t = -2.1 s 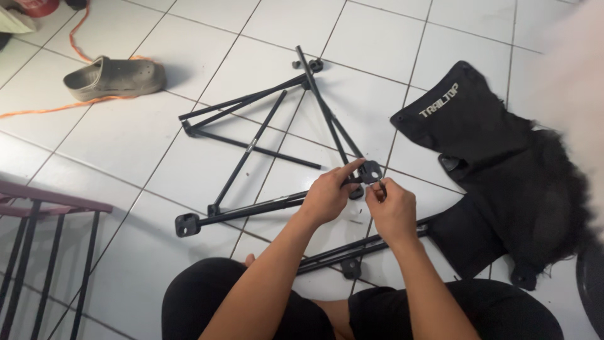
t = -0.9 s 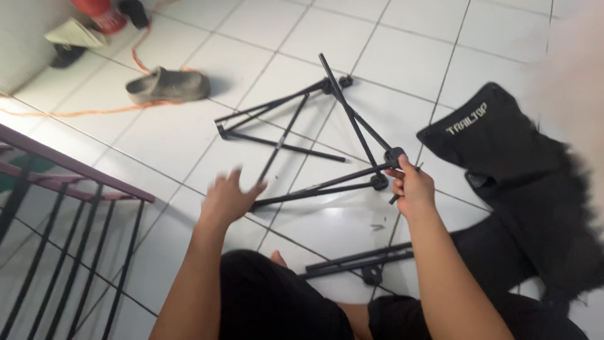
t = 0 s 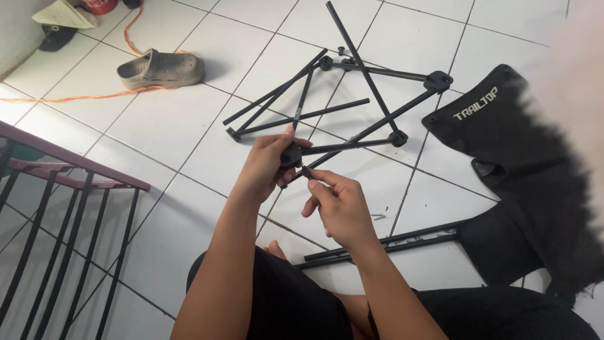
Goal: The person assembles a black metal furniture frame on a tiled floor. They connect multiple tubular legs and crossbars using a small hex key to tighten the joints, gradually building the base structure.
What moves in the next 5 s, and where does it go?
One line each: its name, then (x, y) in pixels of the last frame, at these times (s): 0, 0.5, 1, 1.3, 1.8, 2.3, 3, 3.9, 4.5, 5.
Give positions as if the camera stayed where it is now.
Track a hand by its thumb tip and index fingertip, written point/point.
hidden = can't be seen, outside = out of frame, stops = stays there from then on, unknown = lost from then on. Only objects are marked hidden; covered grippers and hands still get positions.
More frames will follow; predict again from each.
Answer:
black folding tube frame: (338, 108) (336, 108) (351, 106) (348, 103) (343, 106) (341, 112) stops
small black hand tool: (311, 177) (306, 176) (309, 180) (311, 182) (313, 185) (326, 192) (322, 188) (317, 183) (315, 178) (321, 178)
black plastic corner connector: (291, 156) (292, 159) (306, 162) (307, 161) (303, 163) (308, 168) stops
left hand: (291, 126)/(308, 148) (291, 129)/(308, 152) (301, 136)/(314, 153) (300, 134)/(311, 149) (295, 134)/(307, 150) (300, 145)/(316, 155) stops
right hand: (312, 182)/(303, 176) (315, 182)/(299, 180) (319, 171)/(316, 190) (309, 172)/(297, 182) (312, 169)/(300, 182) (324, 176)/(315, 193) (316, 187)/(327, 188) (310, 179)/(314, 173) (311, 179)/(315, 174) (307, 182)/(314, 178)

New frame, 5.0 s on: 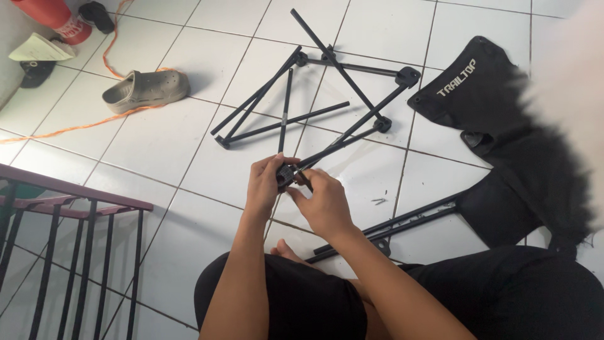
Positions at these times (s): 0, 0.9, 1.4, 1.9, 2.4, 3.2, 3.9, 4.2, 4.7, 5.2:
black folding tube frame: (319, 113) (314, 112) (324, 119) (325, 123) (326, 130) (327, 119) (335, 105) (331, 101) (330, 101) (335, 100)
small black hand tool: (305, 180) (357, 189) (365, 160) (363, 162) (371, 159) (366, 152) (385, 139) (328, 192) (313, 196) (313, 195)
black plastic corner connector: (285, 175) (281, 181) (286, 199) hidden hidden (275, 209) (294, 225) stops
left hand: (279, 154)/(298, 161) (280, 161)/(292, 167) (290, 184)/(296, 192) (291, 148)/(284, 134) (300, 196)/(284, 164) (276, 177)/(275, 192) (288, 174)/(286, 159) (283, 161)/(284, 147) (284, 158)/(282, 144) (288, 158)/(284, 143)
right hand: (291, 187)/(298, 181) (350, 197)/(357, 202) (349, 152)/(362, 148) (347, 160)/(362, 149) (355, 158)/(363, 151) (355, 146)/(356, 153) (376, 141)/(375, 131) (324, 199)/(317, 184) (312, 198)/(304, 193) (316, 198)/(304, 196)

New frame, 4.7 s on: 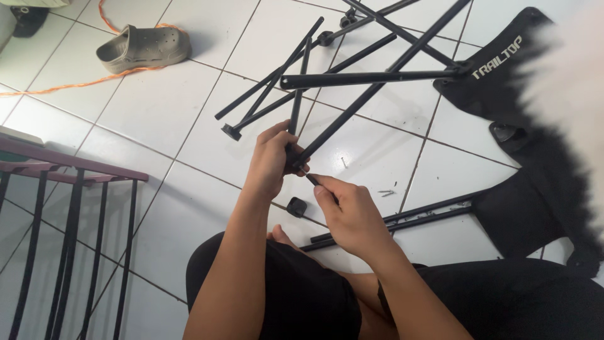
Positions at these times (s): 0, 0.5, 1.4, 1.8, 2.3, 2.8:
black folding tube frame: (347, 76) (354, 74) (335, 77) (335, 79) (331, 78) (333, 73)
small black hand tool: (319, 185) (319, 184) (332, 195) (337, 197) (336, 194) (340, 191)
left hand: (291, 138)/(290, 120) (295, 138)/(292, 120) (298, 146)/(293, 124) (301, 146)/(295, 126) (301, 143)/(294, 126) (300, 138)/(296, 115)
right hand: (318, 187)/(310, 180) (322, 188)/(309, 183) (327, 178)/(320, 196) (330, 170)/(323, 198) (327, 177)/(321, 192) (339, 169)/(329, 189)

